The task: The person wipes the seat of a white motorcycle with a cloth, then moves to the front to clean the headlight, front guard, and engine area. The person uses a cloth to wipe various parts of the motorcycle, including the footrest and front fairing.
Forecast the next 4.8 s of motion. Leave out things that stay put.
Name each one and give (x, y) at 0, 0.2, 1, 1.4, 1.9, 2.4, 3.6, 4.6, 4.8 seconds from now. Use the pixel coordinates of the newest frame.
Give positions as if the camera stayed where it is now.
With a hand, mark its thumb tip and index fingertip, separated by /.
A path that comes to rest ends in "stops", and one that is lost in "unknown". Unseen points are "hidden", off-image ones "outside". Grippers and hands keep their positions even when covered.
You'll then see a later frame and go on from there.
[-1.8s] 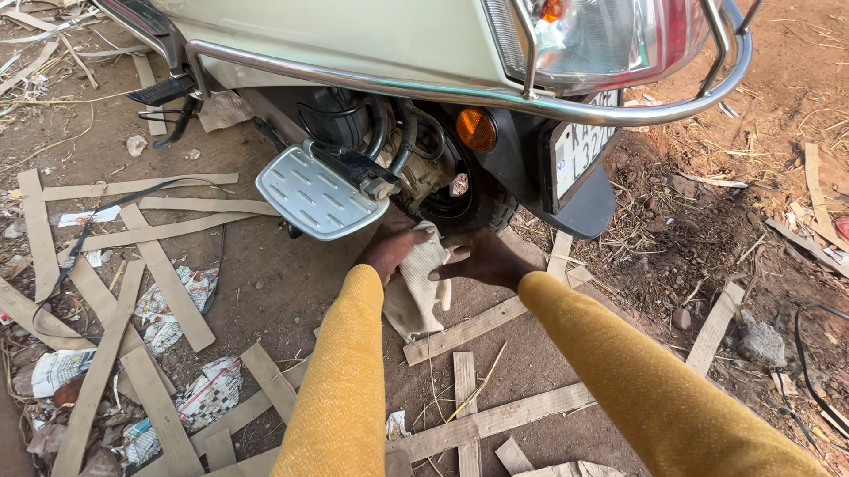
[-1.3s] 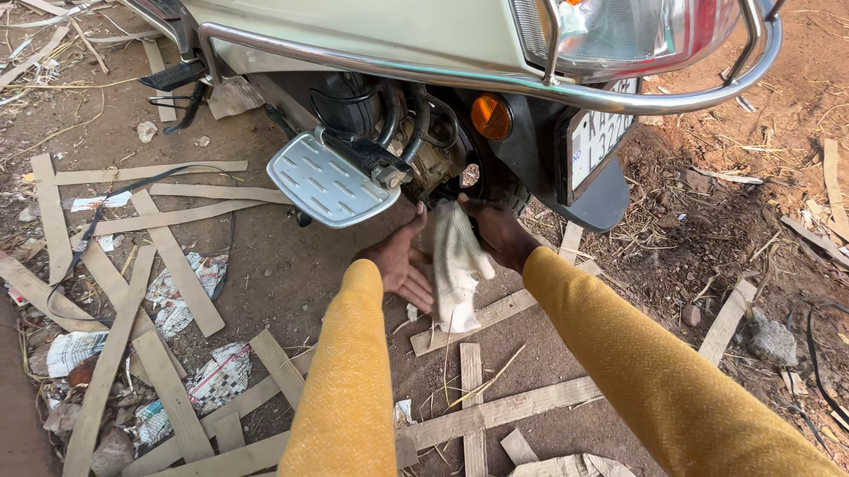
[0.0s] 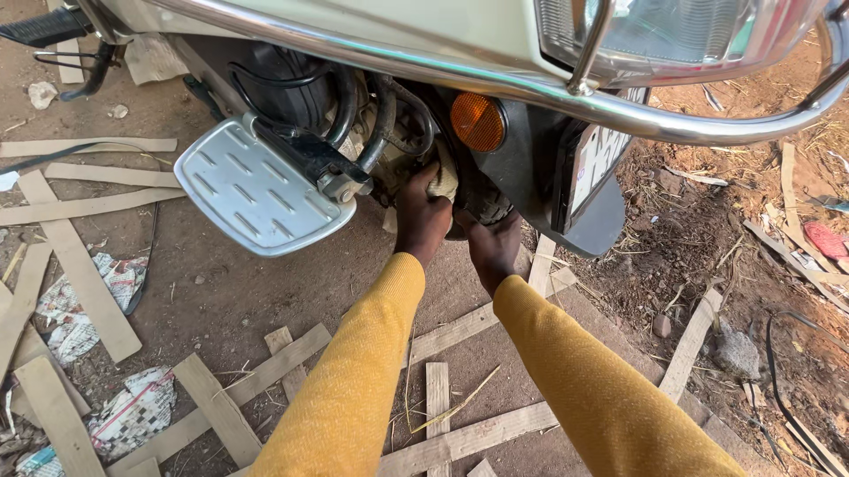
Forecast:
black scooter wheel: (475, 196) (479, 180) (482, 176) (481, 176) (474, 181) (479, 184) (481, 178) (477, 180) (477, 188)
left hand: (449, 195)/(449, 164) (451, 189)/(452, 150) (451, 173)/(446, 143) (456, 189)/(462, 151) (454, 185)/(459, 157) (455, 190)/(458, 152) (456, 191)/(460, 157) (448, 192)/(457, 155) (435, 176)/(438, 150)
right hand: (461, 215)/(493, 192) (463, 206)/(486, 194) (464, 196)/(500, 190) (479, 182)/(489, 175) (472, 176)/(477, 177) (476, 179)/(488, 176) (477, 185)/(487, 188) (468, 199)/(495, 192) (465, 204)/(500, 187)

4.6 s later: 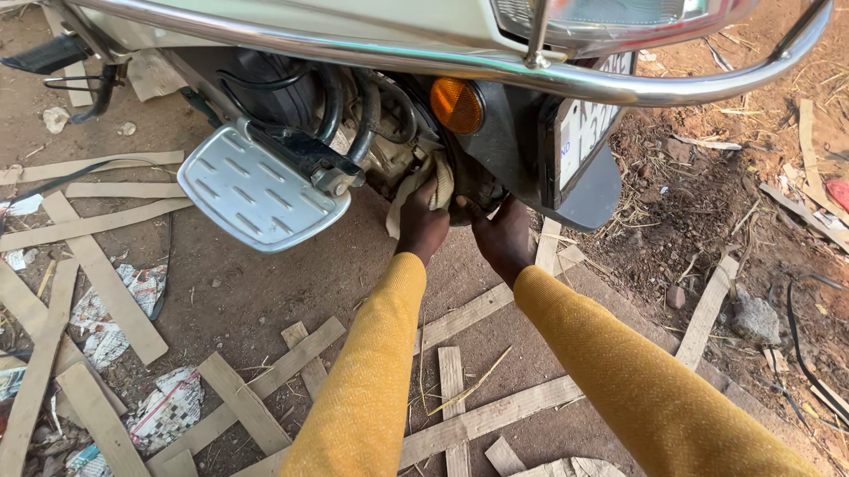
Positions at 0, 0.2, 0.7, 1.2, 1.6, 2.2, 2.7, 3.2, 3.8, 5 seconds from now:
off-white cloth: (432, 182) (442, 186) (439, 178) (433, 168) (437, 175) (429, 160) (423, 163) (431, 165) (432, 182) (424, 182)
left hand: (443, 196)/(448, 160) (429, 182)/(430, 156) (432, 180)/(440, 178) (442, 183)/(440, 153) (429, 172)/(435, 157) (438, 162)/(432, 154) (446, 179)/(445, 153) (422, 166)/(414, 137) (422, 177)/(417, 148) (414, 172)/(415, 167)
right hand: (462, 202)/(488, 192) (458, 207)/(493, 187) (463, 197)/(497, 192) (468, 186)/(490, 177) (457, 179)/(472, 175) (456, 192)/(479, 178) (457, 185)/(475, 175) (459, 189)/(484, 187) (459, 209)/(495, 181) (460, 211)/(497, 185)

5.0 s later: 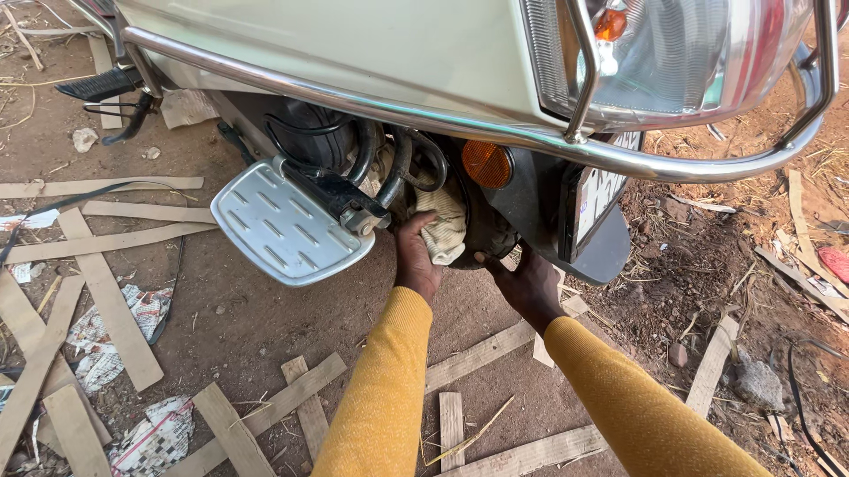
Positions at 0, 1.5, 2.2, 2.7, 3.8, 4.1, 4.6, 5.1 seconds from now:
off-white cloth: (443, 225) (454, 264) (435, 283) (427, 289) (467, 281) (456, 267) (459, 202) (448, 219)
black scooter wheel: (483, 223) (498, 214) stops
left hand: (434, 215)/(435, 210) (421, 233)/(452, 261) (412, 230)/(417, 233) (404, 225)/(425, 226) (392, 257)/(376, 272) (430, 243)/(436, 247) (462, 207)/(451, 194) (450, 235)/(452, 214)
right hand: (477, 257)/(513, 234) (494, 234)/(474, 240) (471, 252)/(479, 248) (471, 295)/(465, 294) (503, 252)/(484, 243) (475, 275)/(486, 248) (507, 306)/(519, 292) (480, 275)/(512, 234)

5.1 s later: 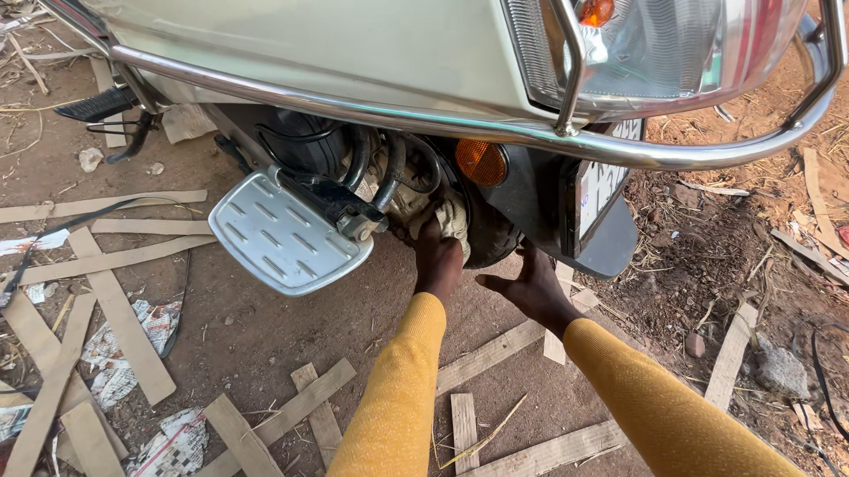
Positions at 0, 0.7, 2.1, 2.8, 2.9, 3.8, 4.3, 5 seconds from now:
off-white cloth: (447, 220) (450, 219) (461, 211) (446, 209) (443, 211) (447, 207) (460, 206) (441, 216)
left hand: (449, 236)/(451, 215) (459, 215)/(459, 208) (458, 201)/(451, 184) (465, 233)/(458, 217) (461, 235)/(454, 220) (463, 232)/(452, 215) (449, 190)/(448, 185) (452, 230)/(447, 215)
right hand: (482, 274)/(511, 230) (485, 242)/(501, 225) (487, 242)/(505, 219) (490, 224)/(500, 214) (490, 226)/(503, 210) (490, 220)/(493, 200) (485, 233)/(504, 220) (478, 243)/(498, 224)

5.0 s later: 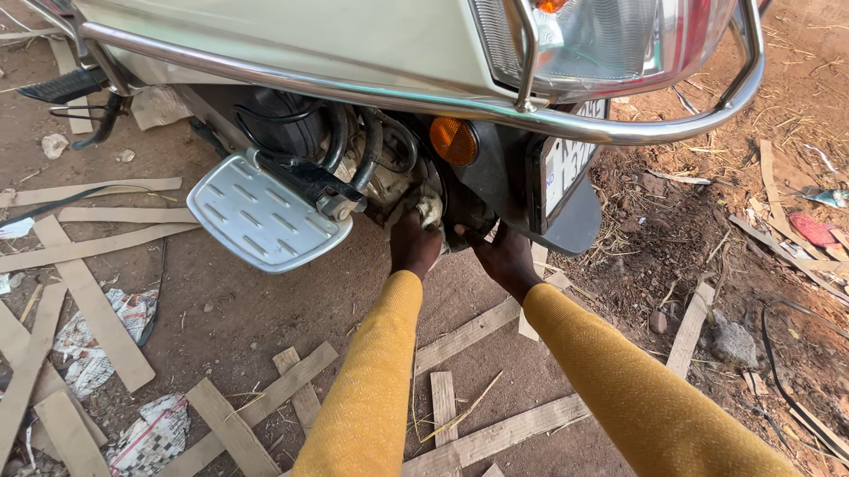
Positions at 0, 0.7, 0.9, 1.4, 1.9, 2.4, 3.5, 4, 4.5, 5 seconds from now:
off-white cloth: (424, 208) (425, 223) (434, 199) (432, 205) (462, 300) (453, 289) (374, 162) (366, 157) (364, 128) (367, 151)
black scooter wheel: (462, 207) (452, 215) (455, 219) (463, 210) (470, 192) stops
left hand: (435, 220)/(430, 207) (440, 242)/(434, 228) (442, 209)/(435, 188) (443, 221)/(440, 216) (457, 276)/(459, 287) (425, 255)/(441, 271) (318, 161)/(307, 118) (326, 109)/(319, 99) (310, 107)/(304, 89) (337, 80)/(340, 91)
right hand: (459, 230)/(477, 214) (472, 225)/(469, 202) (470, 222)/(469, 211) (463, 241)/(487, 224) (455, 270)/(463, 247) (451, 292)/(450, 264) (396, 222)/(386, 179) (381, 198)/(377, 131) (344, 155)/(391, 128) (369, 197)/(378, 164)

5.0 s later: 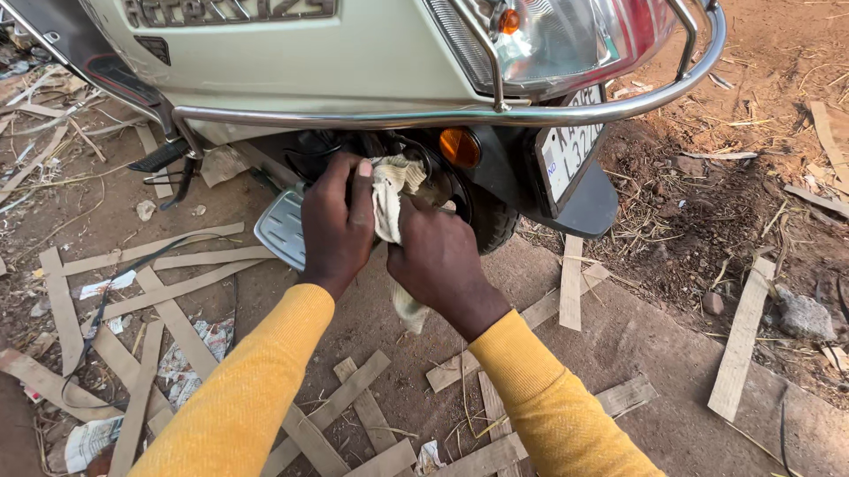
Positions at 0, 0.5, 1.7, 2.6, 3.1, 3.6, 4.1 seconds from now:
off-white cloth: (394, 205) (395, 168) (411, 172) (420, 261) (361, 289) (392, 294) (451, 282)
silver folding footrest: (295, 228) (295, 228) (295, 228) (328, 245) (332, 244) (328, 251) (314, 217)
left hand: (363, 162)/(367, 167) (351, 156)/(362, 155) (369, 193)/(357, 189) (313, 210)/(288, 230) (306, 216)/(277, 207) (312, 217)/(281, 202) (230, 154)/(245, 164)
right hand: (400, 241)/(404, 213) (399, 189)/(417, 146) (425, 208)/(440, 157) (434, 249)/(422, 255) (385, 242)/(346, 242) (420, 278)/(385, 262) (485, 272)/(453, 257)

